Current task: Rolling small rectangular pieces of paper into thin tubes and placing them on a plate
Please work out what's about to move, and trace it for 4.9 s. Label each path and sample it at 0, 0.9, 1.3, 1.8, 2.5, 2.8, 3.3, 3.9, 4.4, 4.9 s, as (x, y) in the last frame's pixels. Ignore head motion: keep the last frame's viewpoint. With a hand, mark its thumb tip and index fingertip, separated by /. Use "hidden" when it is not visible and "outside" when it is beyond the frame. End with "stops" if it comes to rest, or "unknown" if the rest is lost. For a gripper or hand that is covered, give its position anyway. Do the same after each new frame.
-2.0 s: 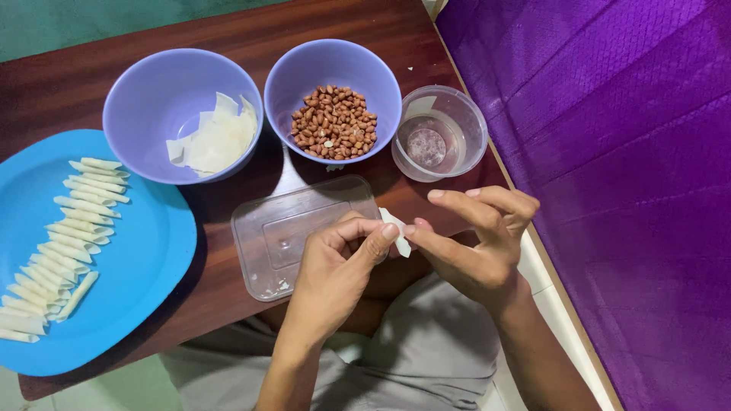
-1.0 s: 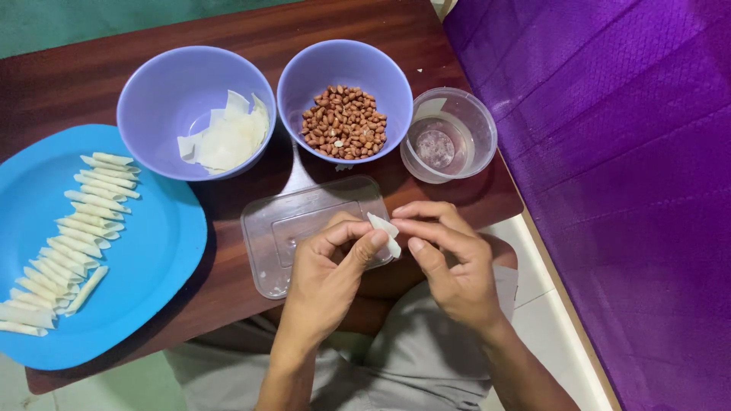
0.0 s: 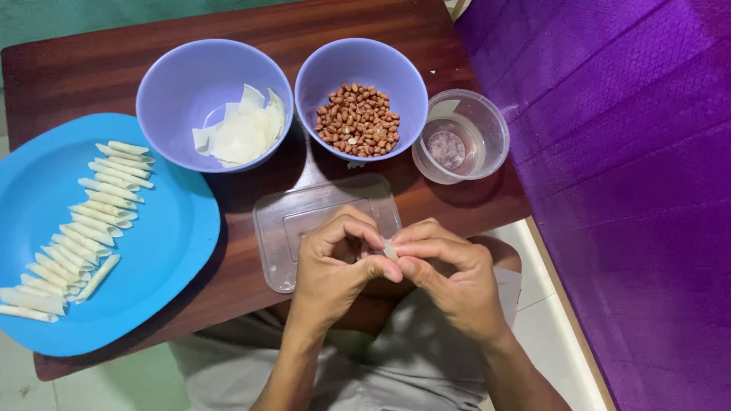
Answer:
rolled white paper tube: (391, 249) (191, 285) (99, 279) (104, 279) stops
small white paper piece: hidden hidden hidden hidden hidden hidden hidden (314, 216) (345, 233) (342, 230)
left hand: (407, 265)/(379, 251) (167, 330)/(144, 296) (47, 309)/(44, 301) (61, 301)/(69, 297) (218, 142)/(222, 145) (242, 122)/(247, 129) (220, 125)/(230, 133) (296, 204)/(309, 200) (318, 186)/(325, 169) (333, 230)/(329, 212)
right hand: (400, 264)/(393, 254) (177, 302)/(167, 295) (101, 279)/(100, 281) (86, 272)/(91, 285) (303, 177)/(264, 145) (295, 167)/(285, 109) (287, 171)/(272, 124) (340, 218)/(357, 168) (360, 221)/(368, 189) (351, 229)/(350, 198)

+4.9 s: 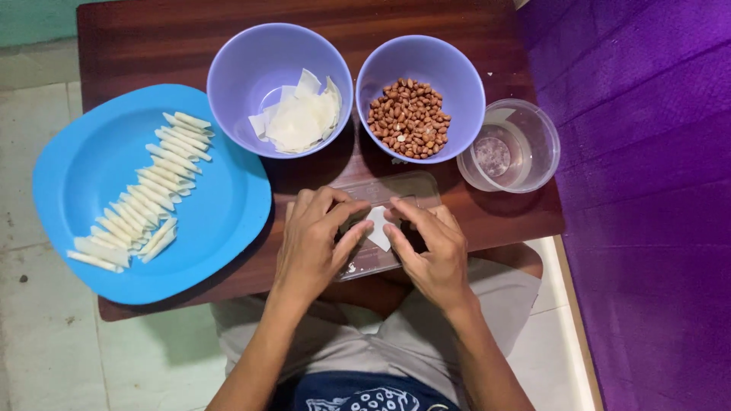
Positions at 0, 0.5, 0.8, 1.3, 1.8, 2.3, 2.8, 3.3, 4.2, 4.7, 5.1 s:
small white paper piece: (378, 227) (384, 238) (396, 239) (396, 252) (396, 253) (398, 253) (401, 254) (400, 256) (387, 226) (377, 228) (379, 225)
left hand: (370, 226)/(367, 209) (378, 226)/(378, 221) (390, 227)/(395, 210) (392, 238)/(397, 226) (393, 239)/(397, 233) (393, 239)/(398, 227) (398, 239)/(398, 235) (394, 242)/(393, 228) (382, 214)/(372, 214) (375, 205)/(369, 202) (383, 178)/(393, 152)
right hand: (386, 227)/(390, 198) (386, 234)/(403, 194) (403, 234)/(420, 193) (403, 241)/(423, 194) (405, 242)/(419, 201) (404, 242)/(424, 192) (405, 239)/(423, 196) (408, 242)/(426, 194) (393, 232)/(404, 200) (381, 236)/(386, 216) (439, 161)/(430, 152)

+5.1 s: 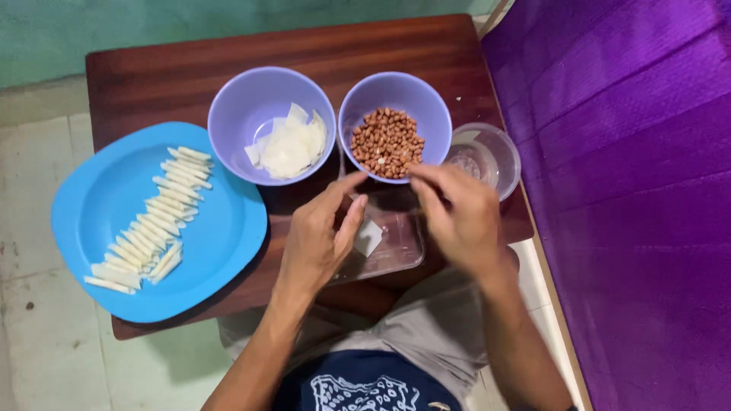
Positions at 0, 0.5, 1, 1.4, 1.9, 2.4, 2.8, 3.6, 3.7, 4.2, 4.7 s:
left hand: (365, 197)/(372, 174) (376, 182)/(378, 174) (376, 184)/(377, 174) (373, 185)/(374, 166) (343, 247)/(347, 240) (364, 261)/(362, 250) (364, 257)/(363, 252) (364, 253)/(361, 252) stops
right hand: (412, 180)/(404, 173) (393, 140)/(383, 129) (408, 157)/(396, 158) (398, 146)/(390, 152) (383, 246)/(376, 243) (370, 254)/(367, 251) (374, 253)/(367, 248) (373, 248)/(370, 243) (373, 248)/(370, 245) (373, 255)/(367, 253) (368, 248)/(365, 245)

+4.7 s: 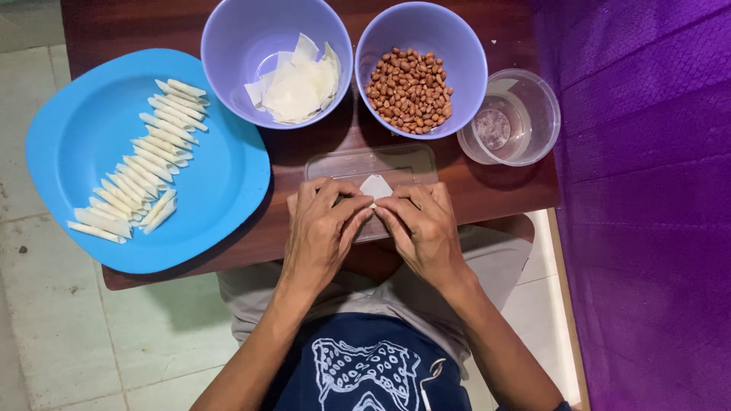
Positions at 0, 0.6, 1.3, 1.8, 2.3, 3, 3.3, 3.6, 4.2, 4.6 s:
small white paper piece: (375, 190) (373, 189) (373, 187) (371, 188) (385, 211) (387, 220) (393, 212) (395, 211) (393, 246) (398, 253)
small peanut: hidden hidden hidden hidden hidden (398, 221) (402, 227) (405, 233) (413, 245) (415, 247)
left hand: (371, 210)/(373, 206) (370, 207)/(368, 210) (370, 208)/(366, 208) (369, 210)/(367, 193) (384, 216)/(387, 211) (381, 223)/(387, 203) (392, 236)/(395, 222) (392, 238)/(394, 227) (383, 240)/(397, 237) (387, 246)/(400, 242)
right hand: (379, 208)/(376, 204) (380, 205)/(378, 205) (381, 207)/(376, 206) (377, 201)/(376, 198) (396, 212)/(391, 210) (390, 228)/(399, 219) (393, 227)/(402, 227) (395, 227)/(401, 227) (402, 247)/(409, 241) (406, 253)/(404, 244)

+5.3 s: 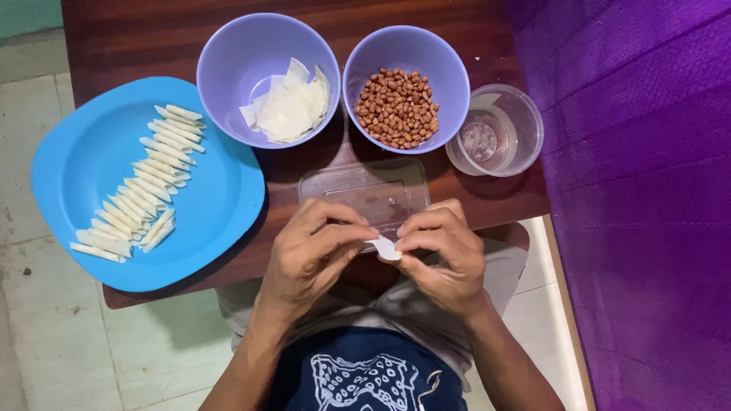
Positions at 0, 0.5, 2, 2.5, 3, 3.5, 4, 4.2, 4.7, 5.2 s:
small white paper piece: (385, 248) (384, 256) (398, 262) (398, 260) (398, 263) (396, 269) (394, 264) (394, 257) (384, 254) (394, 231)
left hand: (365, 239)/(375, 232) (368, 251)/(379, 244) (388, 259)/(393, 250) (389, 262)/(401, 249) (391, 260)/(392, 255) (392, 268)/(382, 249) (393, 256)/(392, 245) (391, 248)/(390, 248) (392, 252)/(379, 244) (384, 240)/(374, 220)
right hand: (389, 254)/(397, 247) (393, 260)/(393, 253) (415, 261)/(390, 235) (411, 257)/(399, 227) (412, 261)/(398, 252) (406, 271)/(385, 255) (398, 269)/(377, 242) (400, 261)/(375, 232) (379, 260)/(376, 245) (396, 233)/(382, 236)

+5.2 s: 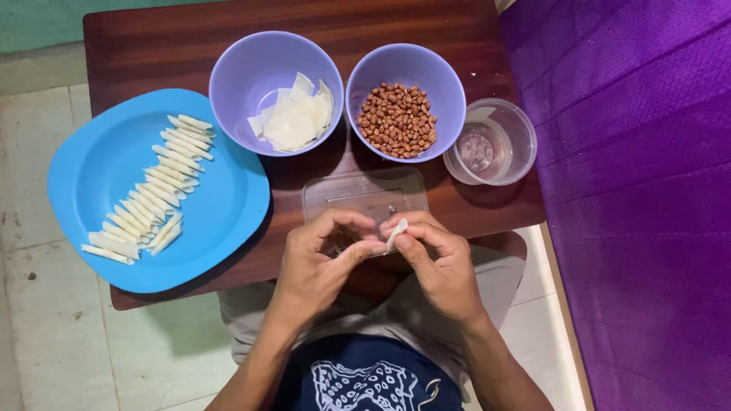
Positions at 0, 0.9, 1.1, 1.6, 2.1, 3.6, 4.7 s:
small white paper piece: (395, 234) (386, 227) (387, 227) (395, 227) (396, 216) (413, 222) (421, 229)
left hand: (385, 242)/(376, 223) (384, 241)/(377, 221) (387, 240)/(384, 221) (395, 237)/(399, 223) (400, 228)/(402, 223) (418, 232)/(416, 226) (423, 239)/(425, 233)
right hand: (397, 236)/(383, 239) (389, 243)/(386, 230) (391, 236)/(387, 229) (406, 231)/(396, 229) (401, 236)/(409, 217) (425, 237)/(440, 204) (424, 240)/(434, 198)

